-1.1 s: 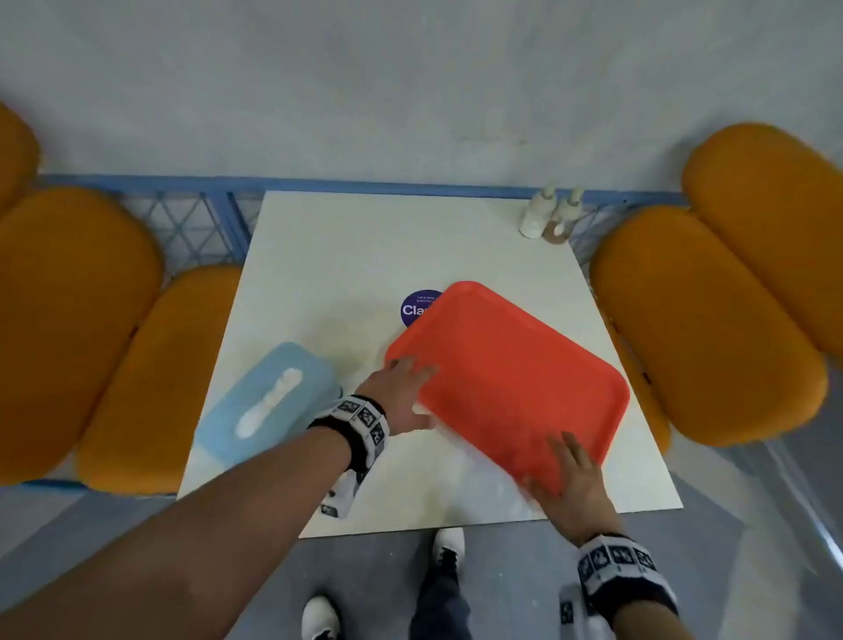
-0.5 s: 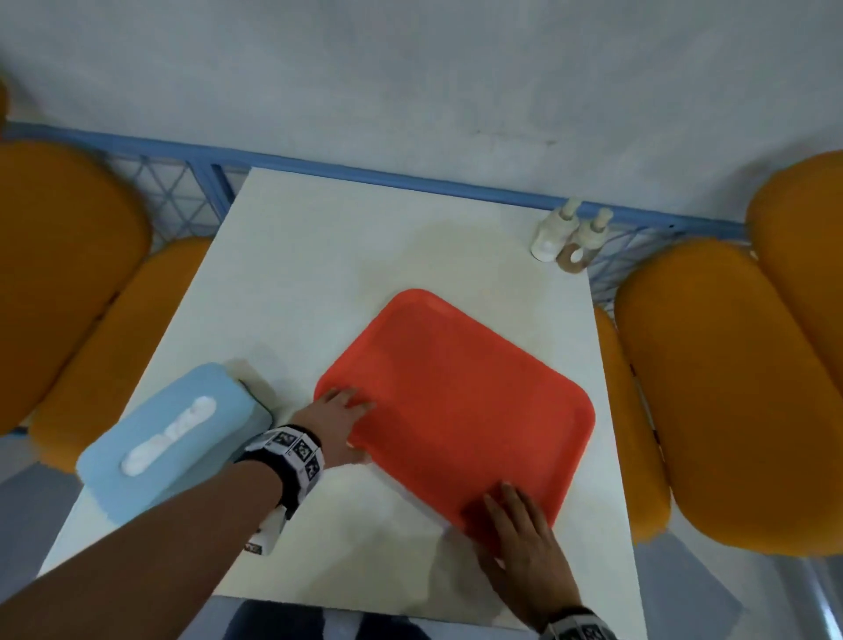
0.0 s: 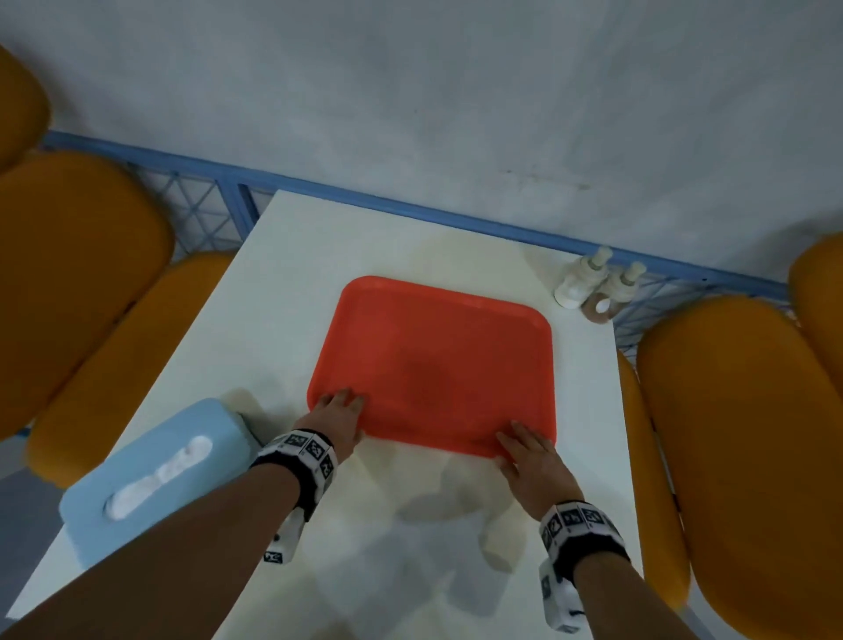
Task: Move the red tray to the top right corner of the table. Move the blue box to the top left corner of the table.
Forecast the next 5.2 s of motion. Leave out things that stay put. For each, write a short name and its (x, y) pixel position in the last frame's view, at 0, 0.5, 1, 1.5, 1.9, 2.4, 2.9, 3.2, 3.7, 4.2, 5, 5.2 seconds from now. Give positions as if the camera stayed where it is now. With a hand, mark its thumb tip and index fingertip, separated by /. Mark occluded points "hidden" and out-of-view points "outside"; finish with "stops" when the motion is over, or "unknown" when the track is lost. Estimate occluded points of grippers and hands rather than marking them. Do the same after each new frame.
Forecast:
red plastic tray: (437, 366) (439, 304) (451, 279) (451, 283) (452, 284) (453, 284) (456, 284) stops
light blue tissue box: (158, 480) (158, 480) (158, 480) (158, 480) (158, 480) (158, 480) (158, 480) (158, 480) (158, 480) (194, 464) (296, 248) (304, 238)
left hand: (362, 430)/(362, 396) (372, 349)/(369, 333) (384, 319)/(382, 314) (383, 322)/(381, 320) (382, 322)/(380, 323) (383, 322)/(381, 324) (388, 326)/(386, 313) (361, 323)/(363, 305) (141, 452)/(146, 398) (127, 566)/(95, 455) (260, 283)/(247, 215) (273, 267)/(262, 207)
right hand: (498, 456)/(500, 431) (493, 376)/(493, 359) (507, 345)/(505, 329) (509, 349)/(506, 331) (509, 352)/(507, 334) (511, 354)/(508, 334) (506, 350)/(510, 334) (486, 360)/(487, 341) (238, 502)/(251, 452) (146, 534)/(231, 425) (278, 258)/(335, 231) (302, 244)/(339, 214)

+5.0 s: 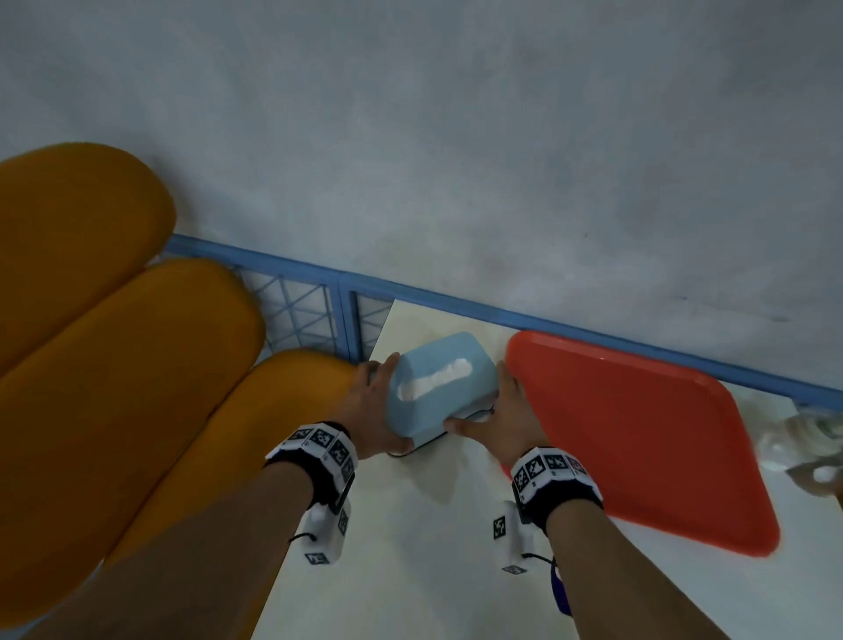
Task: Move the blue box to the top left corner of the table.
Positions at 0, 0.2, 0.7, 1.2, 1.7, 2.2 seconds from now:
light blue tissue box: (437, 387) (442, 373) (443, 342) (441, 318) (447, 319) (439, 323)
left hand: (414, 449)/(396, 356) (423, 421)/(409, 343) (394, 341)/(401, 325) (401, 323)/(398, 299) (403, 319)/(403, 296) (398, 323)/(394, 303)
right hand: (442, 421)/(492, 373) (459, 393)/(495, 351) (461, 366)/(473, 343) (472, 334)/(477, 313) (478, 337)/(484, 314) (475, 341)/(478, 318)

